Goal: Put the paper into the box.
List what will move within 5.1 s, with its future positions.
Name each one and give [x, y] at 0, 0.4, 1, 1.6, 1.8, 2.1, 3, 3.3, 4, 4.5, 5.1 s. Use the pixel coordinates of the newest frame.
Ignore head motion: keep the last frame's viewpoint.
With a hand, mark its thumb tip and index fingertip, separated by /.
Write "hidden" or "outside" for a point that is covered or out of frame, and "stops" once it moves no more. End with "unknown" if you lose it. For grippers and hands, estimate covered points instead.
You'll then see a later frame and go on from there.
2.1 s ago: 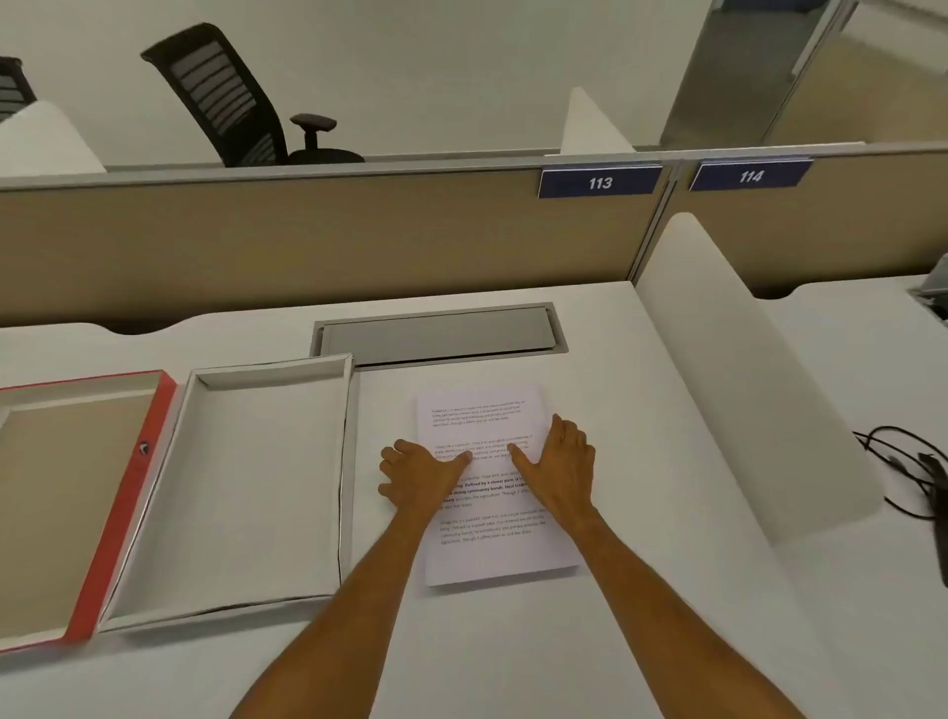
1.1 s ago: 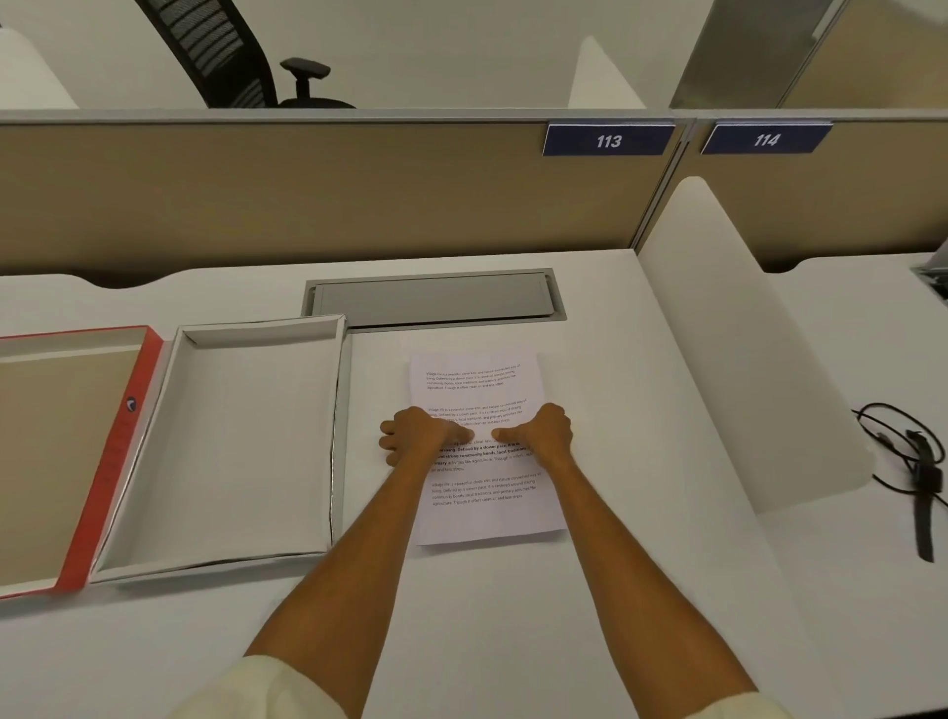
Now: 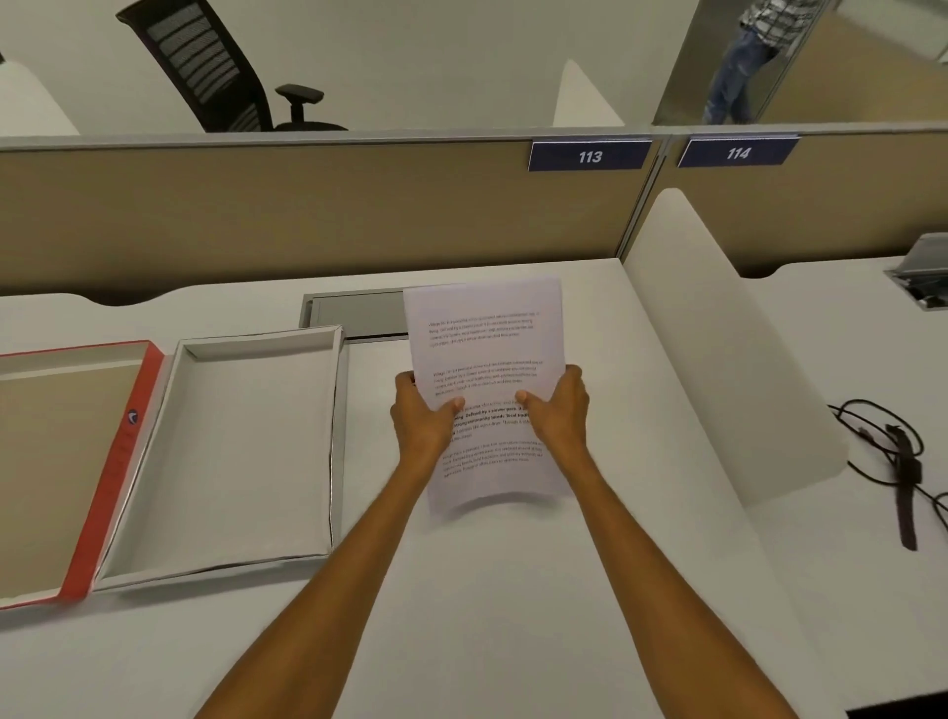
stack of printed paper: [490, 397] [506, 389] [504, 402] [501, 394] [495, 389] [475, 392] [302, 422] [226, 438] [209, 445] [211, 442] [222, 439]
left hand: [460, 396]/[429, 379] [469, 397]/[442, 372] [477, 411]/[432, 377] [468, 400]/[434, 375] [462, 394]/[428, 369] [442, 381]/[408, 361] [275, 409]/[248, 395] [210, 426]/[184, 413] [193, 435]/[183, 416] [195, 433]/[183, 418] [204, 432]/[192, 418]
right hand: [521, 393]/[551, 376] [531, 395]/[568, 373] [519, 410]/[569, 375] [520, 402]/[563, 378] [519, 390]/[559, 372] [505, 383]/[544, 375] [341, 409]/[375, 402] [275, 421]/[307, 412] [265, 429]/[283, 423] [274, 430]/[281, 427] [284, 425]/[295, 425]

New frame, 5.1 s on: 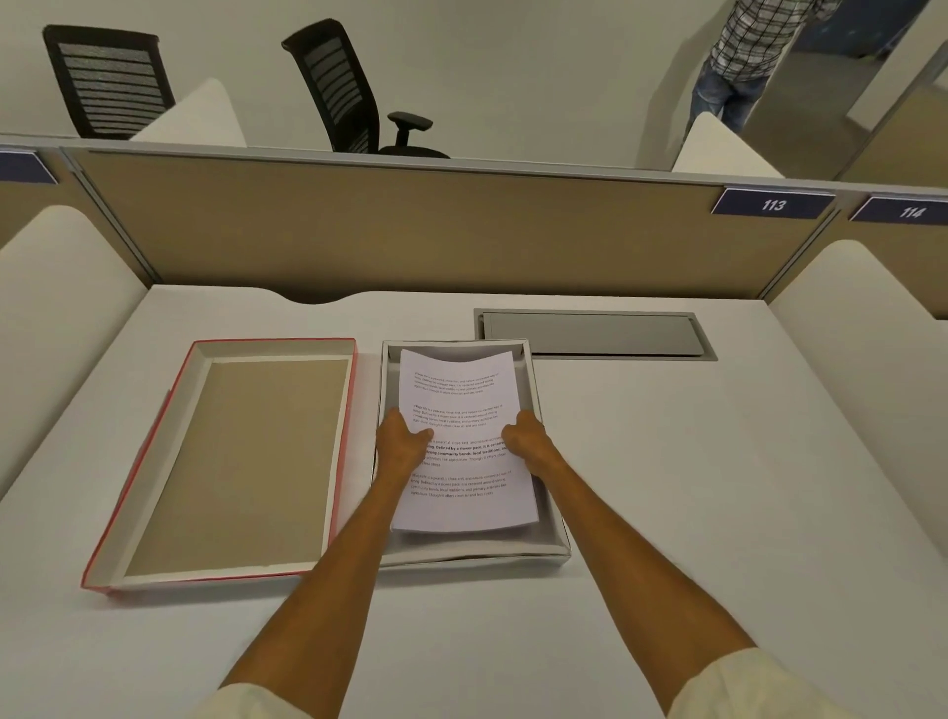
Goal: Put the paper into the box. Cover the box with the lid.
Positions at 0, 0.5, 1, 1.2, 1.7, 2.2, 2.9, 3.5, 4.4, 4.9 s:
left hand: [432, 429]/[413, 415] [433, 435]/[411, 418] [436, 434]/[400, 421] [433, 433]/[402, 424] [436, 438]/[407, 421] [475, 475]/[472, 463] [481, 508]/[470, 491] [482, 521]/[474, 494] [172, 479]/[141, 443] [133, 497]/[125, 489]
right hand: [505, 431]/[506, 431] [506, 440]/[508, 432] [505, 445]/[520, 428] [513, 439]/[519, 431] [518, 433]/[518, 433] [482, 360]/[475, 348] [477, 357]/[459, 363] [478, 361]/[459, 363] [320, 459]/[345, 425] [327, 498]/[330, 460]

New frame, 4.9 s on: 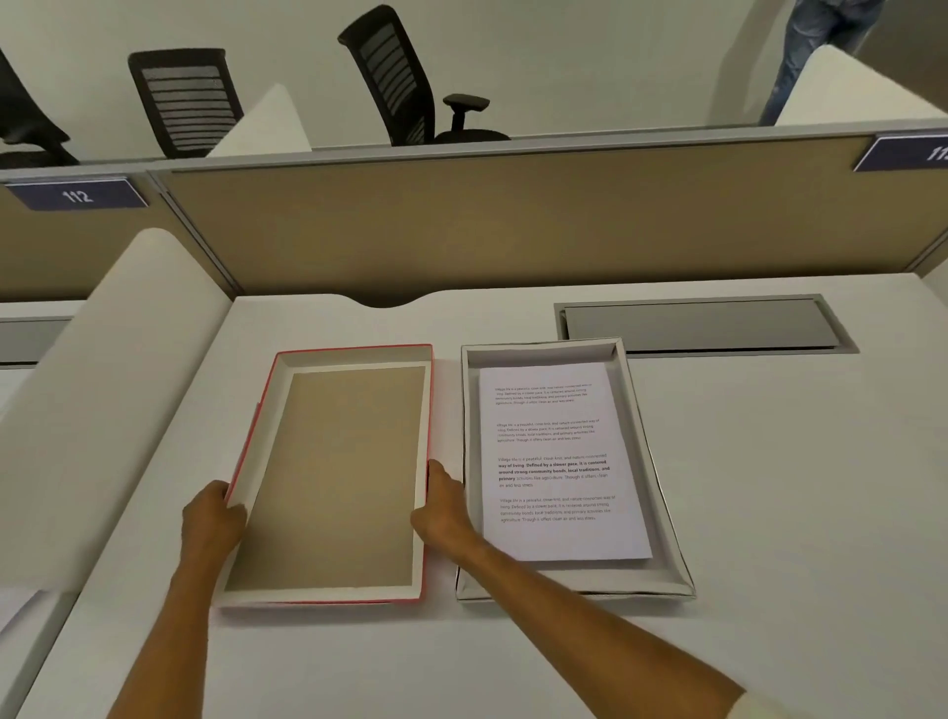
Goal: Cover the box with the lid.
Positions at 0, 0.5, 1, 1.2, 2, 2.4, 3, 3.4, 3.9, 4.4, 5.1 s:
red cardboard box lid: [335, 468] [324, 451] [360, 445] [369, 444] [473, 425] [558, 440] [557, 451] [556, 453] [558, 460] stops
left hand: [233, 515]/[225, 506] [222, 463]/[193, 436] [322, 419]/[250, 384] [350, 423]/[277, 379] [383, 438]/[409, 443] [465, 432]/[468, 418] [468, 438]/[455, 419] [470, 445]/[456, 426] [534, 442]/[497, 395] [534, 445]/[495, 403] [532, 445]/[495, 405]
right hand: [417, 520]/[417, 478] [407, 489]/[418, 455] [298, 378]/[320, 396] [313, 382]/[327, 375] [572, 363]/[554, 372] [669, 411]/[669, 400] [658, 437]/[647, 429] [654, 440]/[648, 432] [601, 441]/[629, 396] [593, 449]/[624, 405] [595, 449]/[625, 405]

